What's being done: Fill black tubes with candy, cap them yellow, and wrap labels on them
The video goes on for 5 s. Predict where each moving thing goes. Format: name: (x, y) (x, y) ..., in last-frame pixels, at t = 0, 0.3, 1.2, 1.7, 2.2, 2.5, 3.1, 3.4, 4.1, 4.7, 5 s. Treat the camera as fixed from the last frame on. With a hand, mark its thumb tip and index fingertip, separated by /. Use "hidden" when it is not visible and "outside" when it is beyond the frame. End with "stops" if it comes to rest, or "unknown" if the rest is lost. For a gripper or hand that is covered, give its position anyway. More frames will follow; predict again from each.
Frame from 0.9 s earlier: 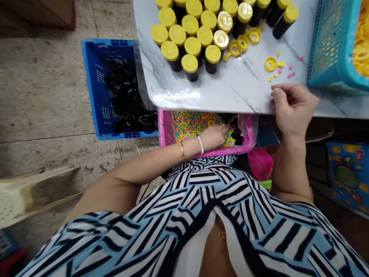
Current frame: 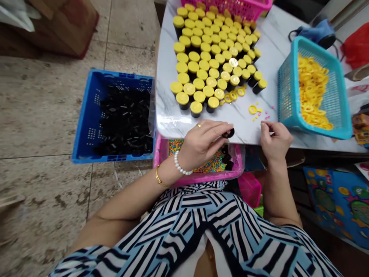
black plastic tube: (228, 133) (222, 127) (222, 128) (223, 129) (221, 129) (221, 129) (221, 130) (228, 123) (254, 97) stops
yellow flip cap: (253, 110) (253, 109) (224, 125) (223, 125) (225, 121) (223, 126) (222, 126) (231, 117) (259, 93) stops
yellow flip cap: (233, 95) (233, 95) (233, 95) (233, 95) (233, 95) (233, 95) (233, 95) (233, 95) (236, 105) (233, 131) (233, 131)
left hand: (225, 141)/(233, 129) (225, 134)/(224, 119) (221, 130)/(222, 122) (222, 131)/(221, 124) (220, 120)/(221, 124) (226, 131)/(225, 120) (224, 131)/(225, 125) (221, 135)/(223, 119) (193, 160)/(191, 160) (201, 153)/(202, 152) (229, 160)/(233, 157)
right hand: (264, 125)/(261, 124) (255, 112)/(259, 108) (224, 123)/(224, 120) (222, 125)/(226, 122) (220, 122)/(227, 123) (225, 123)/(230, 125) (217, 124)/(225, 121) (227, 122)/(234, 115) (237, 114)/(235, 108) (230, 151)/(230, 132) (228, 146)/(230, 129)

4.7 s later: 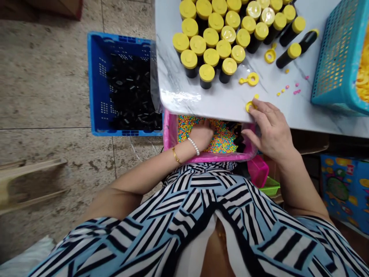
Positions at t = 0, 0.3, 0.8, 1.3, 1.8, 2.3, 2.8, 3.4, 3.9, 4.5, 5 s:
black plastic tube: hidden hidden hidden hidden (226, 142) (228, 147) (226, 104) (222, 106) (224, 110) (220, 108) (218, 109)
yellow flip cap: (251, 107) (251, 108) (252, 119) (270, 111) (268, 117) (274, 118) (241, 101) (224, 101) (225, 101) (225, 99) (223, 101)
left hand: (210, 132)/(211, 131) (240, 141)/(245, 138) (234, 142)/(236, 143) (230, 145)/(234, 146) (225, 143)/(233, 142) (226, 150)/(233, 143) (222, 110)/(221, 98) (227, 111)/(228, 102) (225, 94)/(228, 102) (226, 110)/(226, 100) (226, 109)/(221, 102)
right hand: (244, 131)/(247, 108) (243, 125)/(247, 105) (250, 122)/(248, 118) (269, 114)/(269, 112) (266, 120)/(268, 117) (271, 117)/(273, 113) (240, 104)/(240, 90) (224, 101)/(221, 91) (223, 98)/(223, 90) (239, 109)/(235, 99) (219, 100)/(225, 98)

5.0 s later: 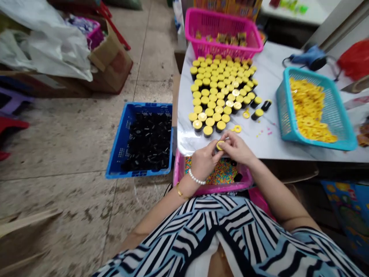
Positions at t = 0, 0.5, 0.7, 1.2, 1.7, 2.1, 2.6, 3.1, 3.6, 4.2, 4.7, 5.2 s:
black plastic tube: (217, 149) (237, 117) stops
yellow flip cap: (220, 145) (241, 112) stops
black plastic tube: hidden hidden hidden hidden hidden (225, 177) (217, 169) (216, 175) (218, 176) (220, 172) (217, 175) (223, 146)
yellow flip cap: (238, 129) (238, 129) (238, 129) (239, 137) (239, 139) (244, 141) (244, 141) (243, 141) stops
left hand: (223, 149)/(219, 145) (221, 170)/(219, 168) (208, 173)/(206, 172) (230, 162)/(233, 158) (226, 175)/(226, 176) (225, 181)/(228, 174) (218, 174)/(219, 168) (215, 179)/(216, 172) (216, 179)/(216, 173) (220, 174)/(223, 170) (218, 178)/(223, 173) (224, 151)/(224, 143)
right hand: (217, 145)/(221, 143) (239, 113)/(245, 109) (241, 126)/(243, 121) (241, 141)/(236, 136) (236, 143)/(235, 138) (239, 143)/(241, 140) (241, 139)/(242, 137) stops

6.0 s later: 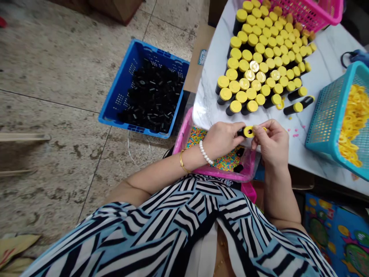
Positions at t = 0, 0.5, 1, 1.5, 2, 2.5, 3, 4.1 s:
black plastic tube: (242, 132) (241, 132) (239, 131) (243, 134) (242, 133) (254, 127) (252, 119) (253, 119)
yellow flip cap: (249, 132) (247, 131) (247, 130) (248, 131) (247, 129) (261, 123) (259, 115) (260, 116)
yellow flip cap: (280, 105) (280, 105) (280, 105) (280, 105) (280, 105) (280, 105) (280, 105) (268, 112)
left hand: (243, 135)/(245, 132) (245, 134)/(244, 134) (249, 133)/(246, 133) (249, 137)/(251, 126) (249, 137)/(244, 132) (245, 140)/(245, 134) (234, 154)/(235, 151) (217, 143)/(213, 142)
right hand: (251, 124)/(257, 130) (250, 126)/(256, 130) (249, 125)/(255, 129) (257, 126)/(254, 129) (243, 127)/(252, 127) (253, 122)/(258, 124) (259, 119)/(261, 113) (267, 115)/(270, 116)

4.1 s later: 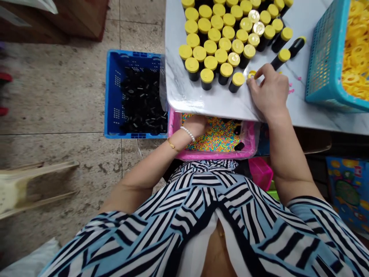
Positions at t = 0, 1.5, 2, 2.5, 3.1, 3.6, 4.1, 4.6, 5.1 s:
black plastic tube: hidden (227, 139) (227, 109) (229, 113) (232, 119) (225, 112) (225, 110) (227, 111) (266, 71)
yellow flip cap: (252, 75) (253, 108) (241, 107) (228, 108) (231, 109) (226, 106) (226, 103) (229, 105) (268, 65)
left hand: (210, 127)/(207, 127) (226, 146)/(232, 136) (222, 111)/(221, 102) (223, 112)/(221, 104) (224, 101)/(231, 104) (225, 111)/(223, 103) (226, 109)/(224, 105) (221, 113)/(218, 115) (200, 132)/(199, 135)
right hand: (250, 78)/(255, 79) (254, 109)/(254, 104) (240, 101)/(240, 98) (224, 100)/(226, 99) (223, 98)/(228, 100) (235, 105)/(231, 100) (218, 95)/(230, 99) (223, 109)/(231, 105) (259, 81)/(272, 69)

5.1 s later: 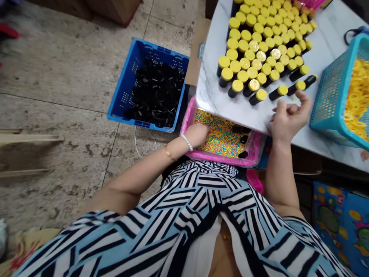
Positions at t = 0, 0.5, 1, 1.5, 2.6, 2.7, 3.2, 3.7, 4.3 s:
yellow flip cap: hidden hidden (242, 143) (251, 141) (235, 111) (235, 111) (237, 108) (236, 109) (236, 112)
right hand: (279, 100)/(290, 93) (234, 136)/(233, 133) (243, 140)/(242, 138) (253, 140)/(251, 136) (237, 106)/(243, 108) (237, 106)/(243, 109) (236, 104)/(242, 109) (247, 109)/(244, 108) (232, 107)/(242, 113)

